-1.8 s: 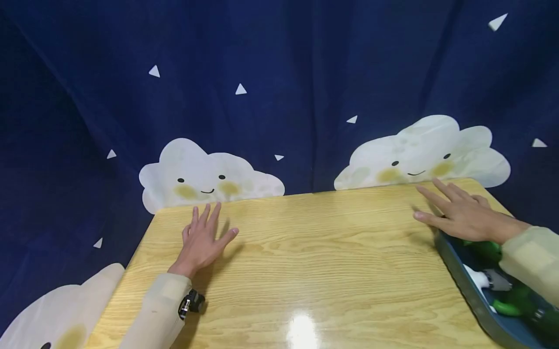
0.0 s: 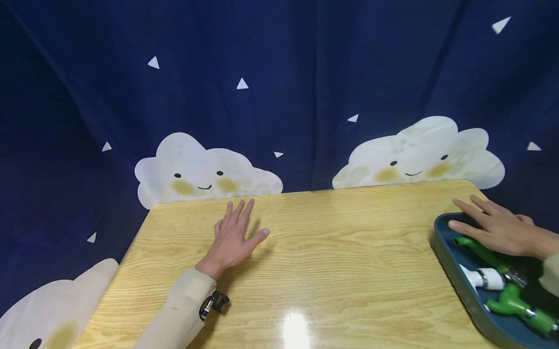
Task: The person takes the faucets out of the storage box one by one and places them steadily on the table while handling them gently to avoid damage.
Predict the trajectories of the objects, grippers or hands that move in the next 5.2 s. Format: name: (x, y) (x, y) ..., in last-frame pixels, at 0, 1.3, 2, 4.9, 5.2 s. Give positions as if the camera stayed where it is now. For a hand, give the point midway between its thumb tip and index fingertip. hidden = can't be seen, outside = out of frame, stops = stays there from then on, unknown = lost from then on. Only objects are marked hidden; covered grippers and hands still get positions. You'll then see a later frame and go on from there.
left hand: (262, 215) (296, 219) (319, 222) (419, 246) (431, 253)
right hand: (457, 209) (479, 212) (492, 214) unknown

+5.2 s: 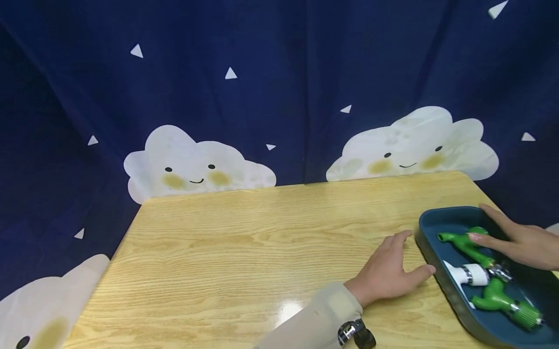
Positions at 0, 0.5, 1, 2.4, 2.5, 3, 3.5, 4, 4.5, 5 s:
dark blue plastic storage box: (487, 277) (487, 278) (482, 278) (463, 277) (463, 277) (456, 277) (444, 276) (438, 277) (432, 277) (422, 276)
left hand: (423, 246) (439, 250) (434, 249) (412, 248) (411, 248) (406, 248) (394, 249) (389, 249) (383, 249) (373, 249)
right hand: (485, 218) (480, 220) (473, 222) (454, 223) (454, 223) (449, 224) (438, 223) (433, 223) (428, 224) (421, 224)

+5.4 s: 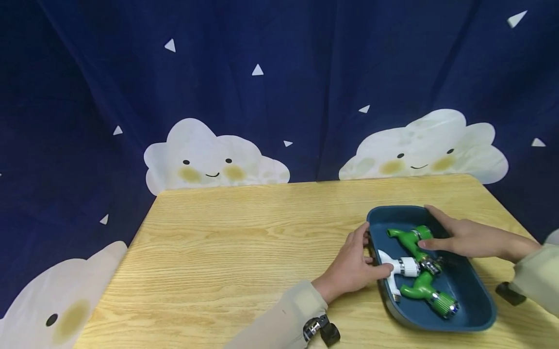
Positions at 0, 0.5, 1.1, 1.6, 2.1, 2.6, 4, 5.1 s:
dark blue plastic storage box: (426, 269) (414, 265) (400, 262) (388, 260) (379, 258) (370, 259) (341, 262) (320, 264)
left hand: (381, 242) (369, 239) (357, 237) (347, 234) (339, 234) (330, 234) (304, 239) (285, 241)
right hand: (425, 221) (413, 217) (400, 217) (391, 216) (382, 214) (373, 214) (355, 220) (343, 225)

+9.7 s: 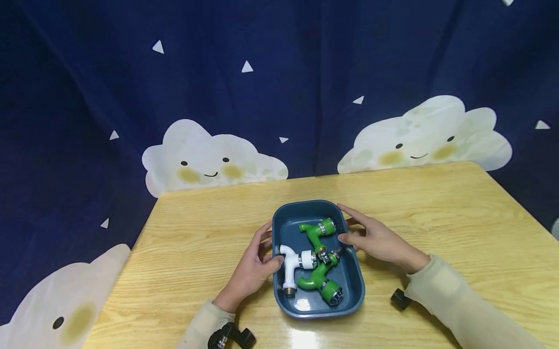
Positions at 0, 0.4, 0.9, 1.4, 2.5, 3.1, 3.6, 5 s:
right hand: (341, 220) (341, 220) (344, 217) (343, 216) (332, 228) (323, 241) (319, 246) (312, 261)

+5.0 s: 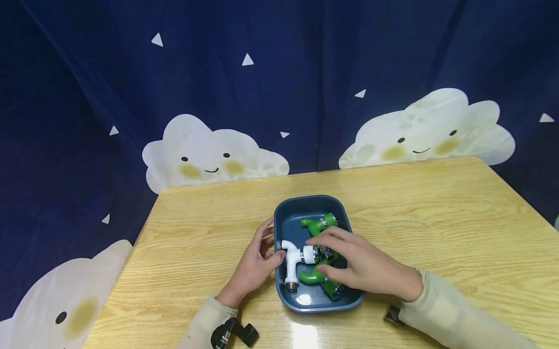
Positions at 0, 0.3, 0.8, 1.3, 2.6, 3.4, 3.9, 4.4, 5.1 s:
right hand: (314, 257) (314, 257) (313, 262) (313, 265) (313, 280) (312, 282) (311, 283) (315, 284) (316, 285)

